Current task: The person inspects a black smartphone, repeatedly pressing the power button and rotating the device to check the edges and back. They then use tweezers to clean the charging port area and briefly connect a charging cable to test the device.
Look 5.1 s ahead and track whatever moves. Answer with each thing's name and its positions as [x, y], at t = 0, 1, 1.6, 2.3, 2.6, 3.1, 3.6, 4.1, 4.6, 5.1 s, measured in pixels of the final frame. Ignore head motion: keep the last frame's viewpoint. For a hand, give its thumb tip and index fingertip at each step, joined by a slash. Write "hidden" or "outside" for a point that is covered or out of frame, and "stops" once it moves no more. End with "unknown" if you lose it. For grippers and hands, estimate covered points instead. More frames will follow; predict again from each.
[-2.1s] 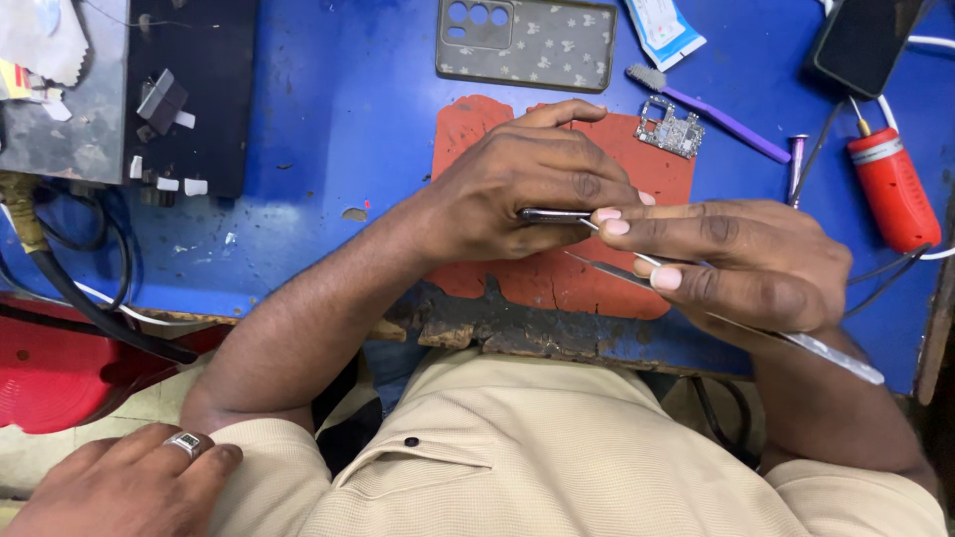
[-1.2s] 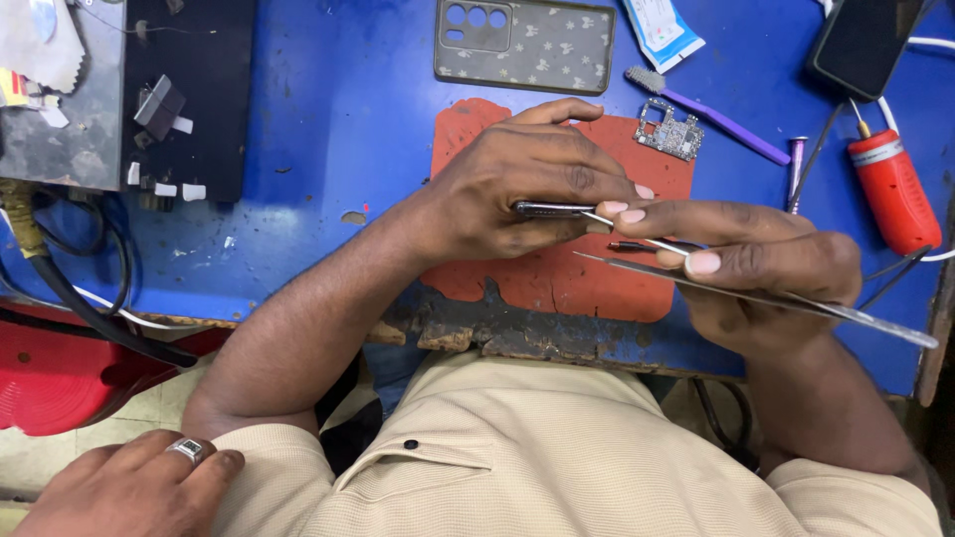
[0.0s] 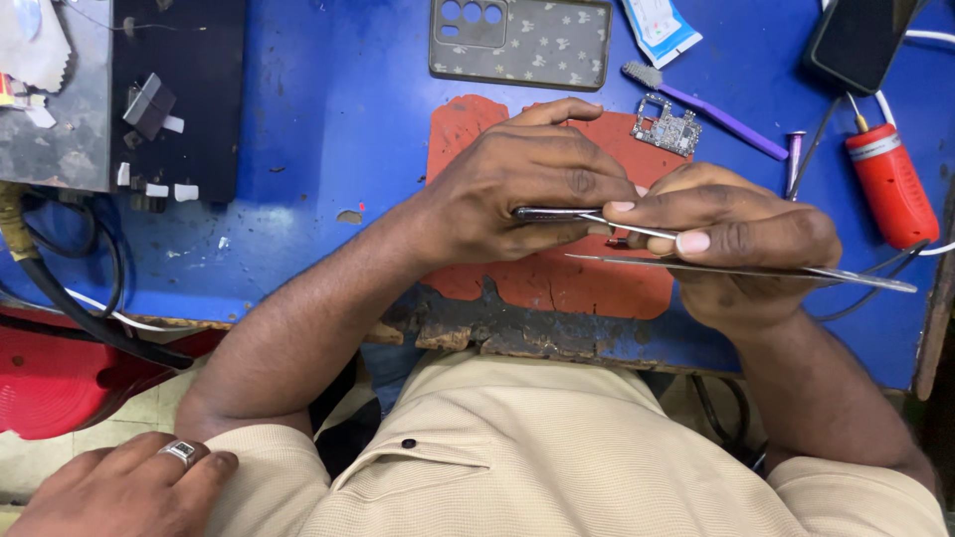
black smartphone: [564, 213] [571, 220] [573, 229] [558, 224] [558, 221] [560, 220] [560, 223] [559, 221] [560, 224] [584, 282]
metal tweezers: [739, 268] [759, 305] [740, 346] [715, 310] [706, 314] [721, 317] [713, 327] [725, 295] [733, 267] [901, 169]
left hand: [597, 231]/[631, 203] [592, 238]/[637, 209] [599, 240]/[642, 211] [583, 243]/[625, 215] [586, 245]/[625, 222] [586, 248]/[629, 222] [579, 240]/[628, 211] [582, 243]/[625, 216] [584, 246]/[624, 216] [607, 296]/[679, 266]
right hand: [673, 255]/[689, 237] [669, 276]/[691, 252] [642, 303]/[650, 267] [621, 270]/[659, 259] [624, 273]/[650, 268] [648, 278]/[683, 268] [621, 279]/[661, 271] [644, 270]/[670, 256] [691, 268]/[701, 238] [903, 183]/[906, 153]

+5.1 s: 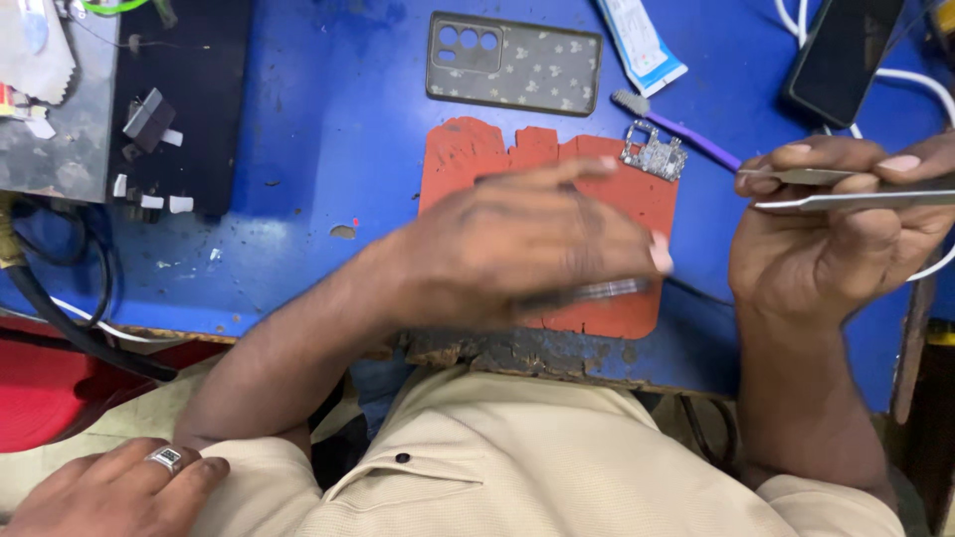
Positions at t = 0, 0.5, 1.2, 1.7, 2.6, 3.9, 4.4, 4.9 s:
black smartphone: [582, 292] [559, 287] [551, 285] [554, 286] [538, 280] stops
metal tweezers: [865, 197] [849, 171] [708, 406] [699, 414] [663, 385] [646, 395] [612, 382] [654, 396]
left hand: [602, 306]/[669, 278] [619, 349]/[644, 228] [587, 306]/[530, 263] [589, 307]/[532, 266] [582, 295]/[519, 266] [573, 295]/[514, 262] stops
right hand: [867, 209]/[869, 182] [845, 182]/[864, 155] [611, 356]/[652, 345] [592, 353]/[643, 339] [566, 337]/[601, 332] [559, 335]/[580, 328] [555, 327]/[576, 343] [569, 343]/[597, 333]

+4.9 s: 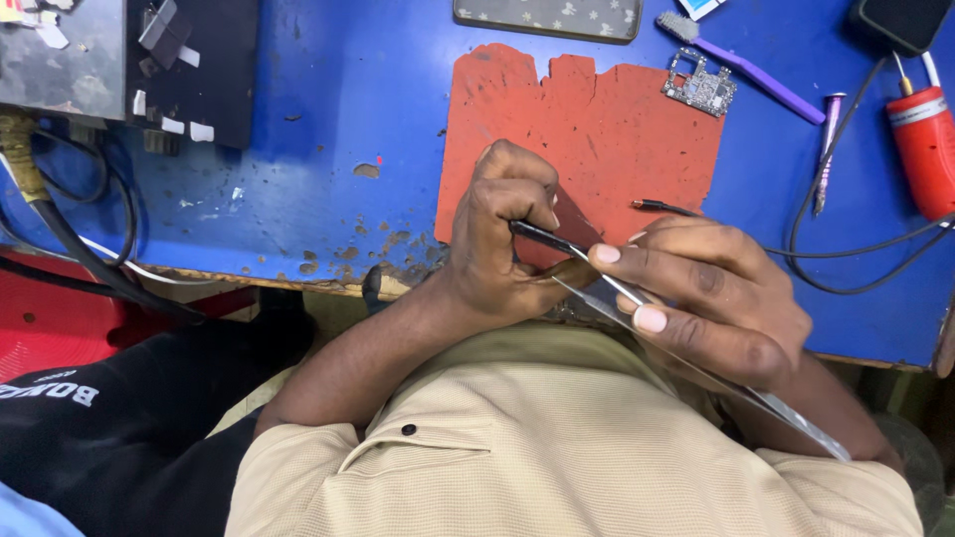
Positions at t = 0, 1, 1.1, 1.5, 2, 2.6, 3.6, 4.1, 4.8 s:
black smartphone: [567, 233] [567, 234] [568, 237] [551, 240] [534, 247] [514, 138] [480, 73] outside outside
metal tweezers: [698, 365] [701, 335] [710, 319] [827, 118] [673, 150] stops
black charging cable: [803, 255] [803, 255] [803, 255] [803, 255] [855, 267] [898, 261] [853, 251] [797, 174] [723, 160]
left hand: [609, 261]/[542, 211] [618, 263]/[543, 213] [617, 263]/[545, 215] [566, 250]/[581, 206] [626, 419]/[700, 394] [582, 153]/[616, 92] [587, 165]/[602, 68] [543, 85]/[582, 39] [484, 249]/[503, 230]
right hand: [604, 305]/[639, 295] [613, 306]/[643, 289] [626, 297]/[650, 278] [745, 149]/[759, 128] [653, 247]/[649, 216] [634, 194]/[654, 185] [623, 167]/[633, 147] [626, 201]/[623, 190] [715, 111]/[724, 91]

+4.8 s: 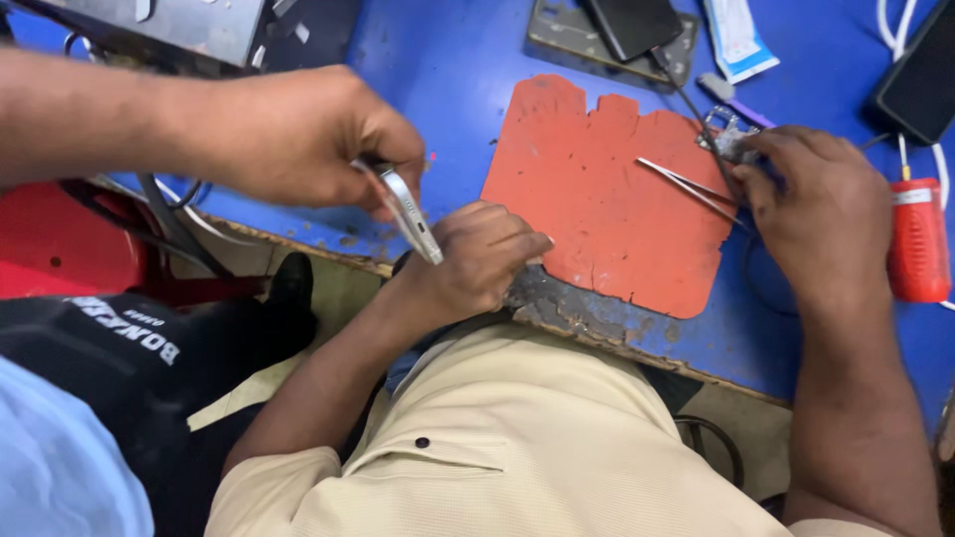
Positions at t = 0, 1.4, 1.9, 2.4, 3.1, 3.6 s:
metal tweezers: [692, 188] [866, 136] [904, 164] [872, 294] [853, 333] [859, 336]
pale blue smartphone: [406, 212] [625, 186] [640, 143] [650, 237] [641, 244] [640, 242]
left hand: [519, 263]/[541, 247] [664, 201]/[711, 158] [693, 123]/[730, 77] [693, 240]/[722, 211] [682, 251]/[730, 225] [680, 251]/[733, 222]
right hand: [746, 167]/[756, 150] [850, 162]/[846, 136] [830, 183]/[863, 174] [810, 265]/[848, 260] [747, 285]/[776, 291] [748, 288]/[778, 294]

